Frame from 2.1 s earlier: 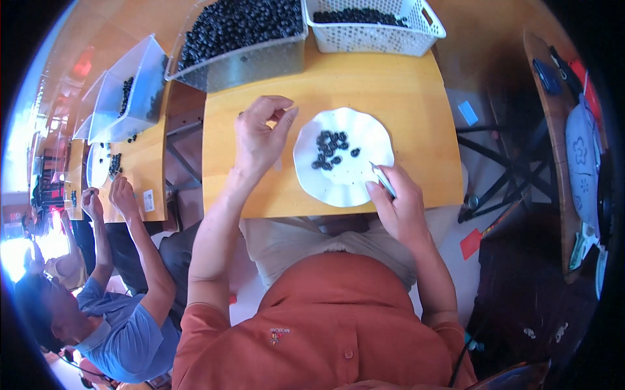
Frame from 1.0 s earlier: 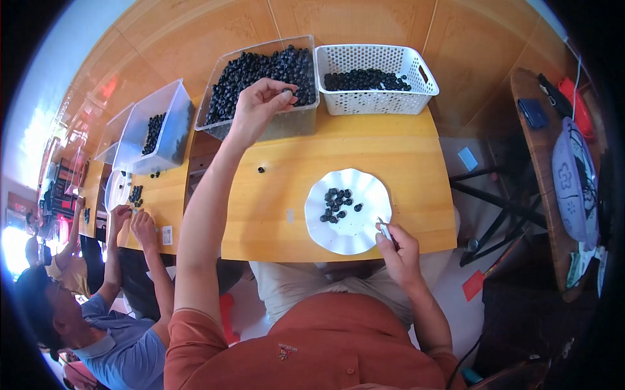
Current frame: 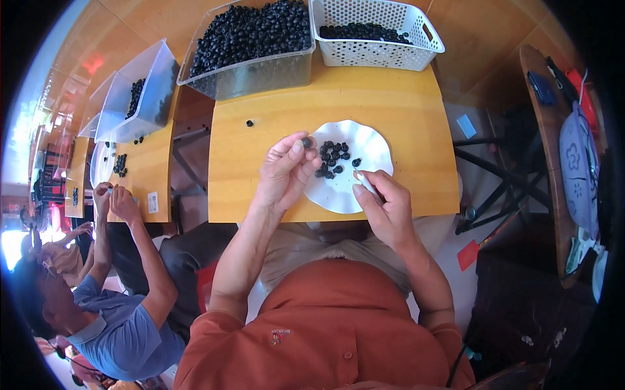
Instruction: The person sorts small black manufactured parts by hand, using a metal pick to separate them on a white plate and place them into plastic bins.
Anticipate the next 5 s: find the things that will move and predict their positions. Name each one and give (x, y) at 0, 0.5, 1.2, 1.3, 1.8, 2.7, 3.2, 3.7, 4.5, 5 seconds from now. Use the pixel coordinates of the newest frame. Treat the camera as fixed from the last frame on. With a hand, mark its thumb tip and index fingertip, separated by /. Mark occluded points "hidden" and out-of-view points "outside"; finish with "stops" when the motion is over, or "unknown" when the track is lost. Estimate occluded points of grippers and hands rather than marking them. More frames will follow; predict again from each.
metal pick with white handle: (367, 184) (344, 176) (339, 179) (339, 180) (357, 165) (378, 175) (382, 186) (381, 188) stops
small black round part: (307, 142) (320, 160) (325, 170) (325, 172) (315, 177) hidden hidden hidden hidden hidden
small black round part: hidden hidden hidden hidden hidden hidden hidden hidden (291, 30) (282, 94)
left hand: (296, 145)/(304, 133) (309, 161)/(316, 153) (312, 169)/(318, 164) (312, 170)/(316, 168) (309, 179)/(310, 174) (299, 131)/(296, 123) (282, 50)/(278, 40) (288, 52)/(284, 45) (287, 36)/(291, 30) (277, 102)/(279, 85)
right hand: (358, 188)/(358, 176) (343, 185)/(347, 166) (339, 186)/(342, 170) (339, 188)/(342, 172) (361, 171)/(360, 160) (378, 182)/(378, 171) (384, 192)/(383, 181) unknown

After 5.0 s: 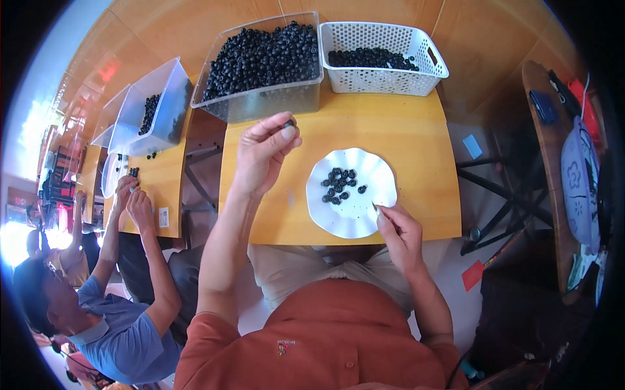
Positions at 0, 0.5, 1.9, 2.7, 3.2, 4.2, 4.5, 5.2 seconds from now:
metal pick with white handle: (380, 213) (368, 204) (339, 211) (338, 216) (361, 202) (386, 208) stops
small black round part: (290, 124) (309, 173) (327, 208) (325, 213) (320, 211) (361, 207) stops
left hand: (285, 131)/(288, 114) (304, 176)/(308, 166) (320, 213)/(317, 202) (315, 217)/(313, 209) (310, 215)/(310, 207) (298, 122)/(295, 114) (298, 64)/(295, 51) (300, 63)/(303, 57)
right hand: (380, 218)/(377, 208) (367, 211)/(365, 200) (341, 220)/(342, 206) (341, 222)/(340, 209) (362, 208)/(361, 198) (387, 216)/(386, 207) stops

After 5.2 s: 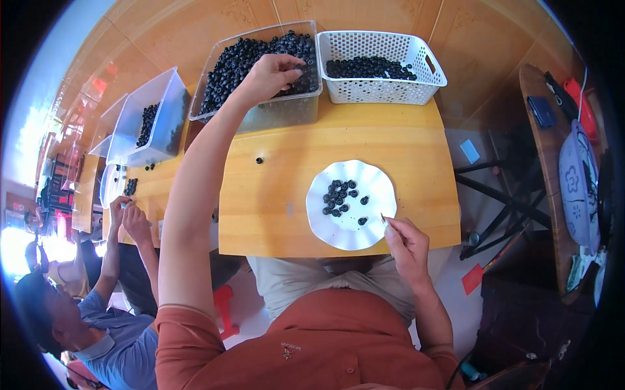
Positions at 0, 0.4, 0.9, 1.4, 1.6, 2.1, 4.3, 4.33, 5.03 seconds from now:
metal pick with white handle: (388, 224) (383, 224) (374, 214) (362, 214) (356, 216) (345, 224) (394, 208) (395, 208) (405, 273)
small black round part: (300, 67) (296, 97) (314, 178) (316, 194) (319, 200) (330, 214) (342, 205) (343, 205) hidden
left hand: (299, 74)/(303, 68) (300, 103)/(298, 95) (315, 181)/(313, 173) (308, 195)/(309, 189) (313, 202)/(314, 194) (319, 216)/(319, 207) (333, 209)/(335, 203) (333, 207)/(334, 202) (279, 81)/(277, 70)
right hand: (387, 230)/(383, 222) (384, 229)/(380, 221) (375, 221)/(370, 213) (363, 221)/(359, 212) (356, 223)/(354, 212) (345, 229)/(345, 216) (393, 214)/(396, 205) (394, 214)/(397, 205) (405, 274)/(412, 264)

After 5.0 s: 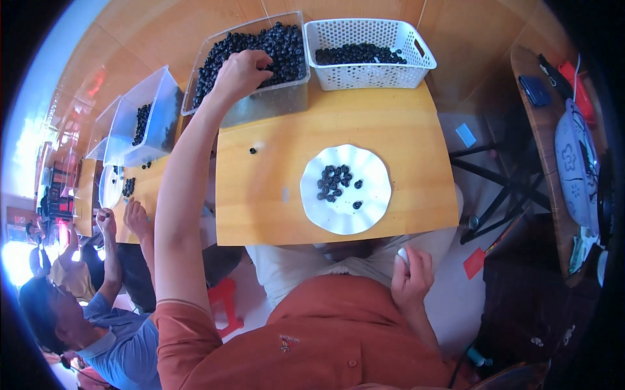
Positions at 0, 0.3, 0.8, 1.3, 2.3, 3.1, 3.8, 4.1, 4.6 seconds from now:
metal pick with white handle: (403, 255) (413, 255) (405, 247) (398, 221) (341, 201) (339, 204) (336, 207) (371, 179) (379, 184)
small black round part: hidden hidden (282, 58) (272, 105) (324, 189) (323, 195) (322, 199) (315, 212) (309, 190)
left hand: (267, 70)/(265, 60) (289, 75)/(287, 65) (280, 57)/(280, 59) (258, 106)/(263, 100) (312, 193)/(316, 182) (314, 199)/(314, 190) (311, 201)/(311, 194) (305, 216)/(303, 206) (300, 196)/(300, 188)
right hand: (403, 257)/(409, 246) (409, 257)/(417, 246) (403, 249)/(408, 239) (393, 226)/(398, 214) (339, 208)/(342, 195) (337, 211)/(339, 196) (337, 216)/(337, 199) (369, 183)/(369, 173) (378, 189)/(378, 182)

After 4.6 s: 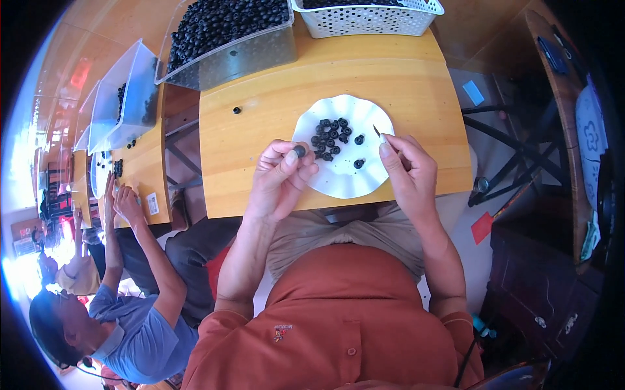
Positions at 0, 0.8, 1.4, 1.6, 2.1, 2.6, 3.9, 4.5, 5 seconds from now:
metal pick with white handle: (384, 140) (403, 149) (406, 162) (408, 161) (406, 158) (405, 159) (406, 158) (364, 155) (342, 167)
small black round part: (299, 151) (358, 151) stops
small black round part: hidden hidden hidden hidden hidden (286, 24) (263, 67) (311, 135) (323, 153)
left hand: (290, 158)/(289, 148) (321, 130)/(319, 123) (277, 22)/(275, 9) (280, 24)/(280, 13) (274, 26)/(285, 20) (278, 29)/(287, 27) (259, 75)/(260, 61) (303, 143)/(302, 129) (310, 157)/(315, 144)
right hand: (383, 147)/(383, 139) (402, 157)/(402, 147) (406, 167)/(404, 159) (408, 166)/(405, 158) (405, 164)/(400, 157) (407, 165)/(400, 159) (407, 164)/(400, 157) (365, 165)/(366, 149) (343, 175)/(346, 157)

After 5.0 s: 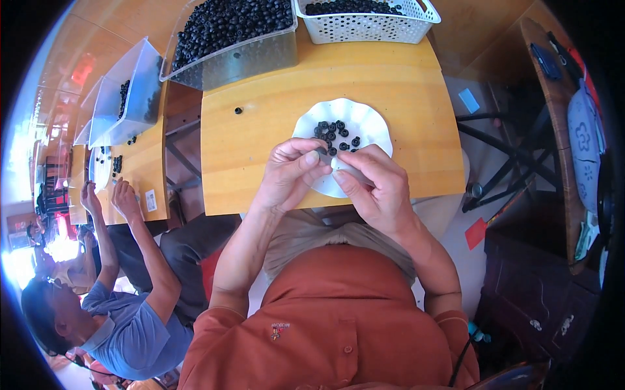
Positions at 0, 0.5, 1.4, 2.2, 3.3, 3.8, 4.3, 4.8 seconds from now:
metal pick with white handle: (339, 165) (338, 165) (338, 165) (376, 144) (336, 176) (350, 178) (394, 173) (403, 178)
small black round part: (321, 152) (324, 157) (323, 158) (303, 169) (322, 170) (326, 161) (261, 125) (325, 140)
left hand: (308, 155)/(313, 144) (310, 158)/(315, 148) (308, 157)/(313, 152) (293, 172)/(297, 165) (310, 167)/(315, 163) (315, 163)/(319, 158) (260, 128)/(257, 127) (321, 146)/(317, 139)
right hand: (340, 173)/(343, 155) (340, 174)/(343, 157) (339, 175)/(342, 158) (376, 152)/(376, 139) (329, 181)/(329, 158) (337, 170)/(341, 163) (376, 170)/(384, 166) (387, 172)/(392, 170)

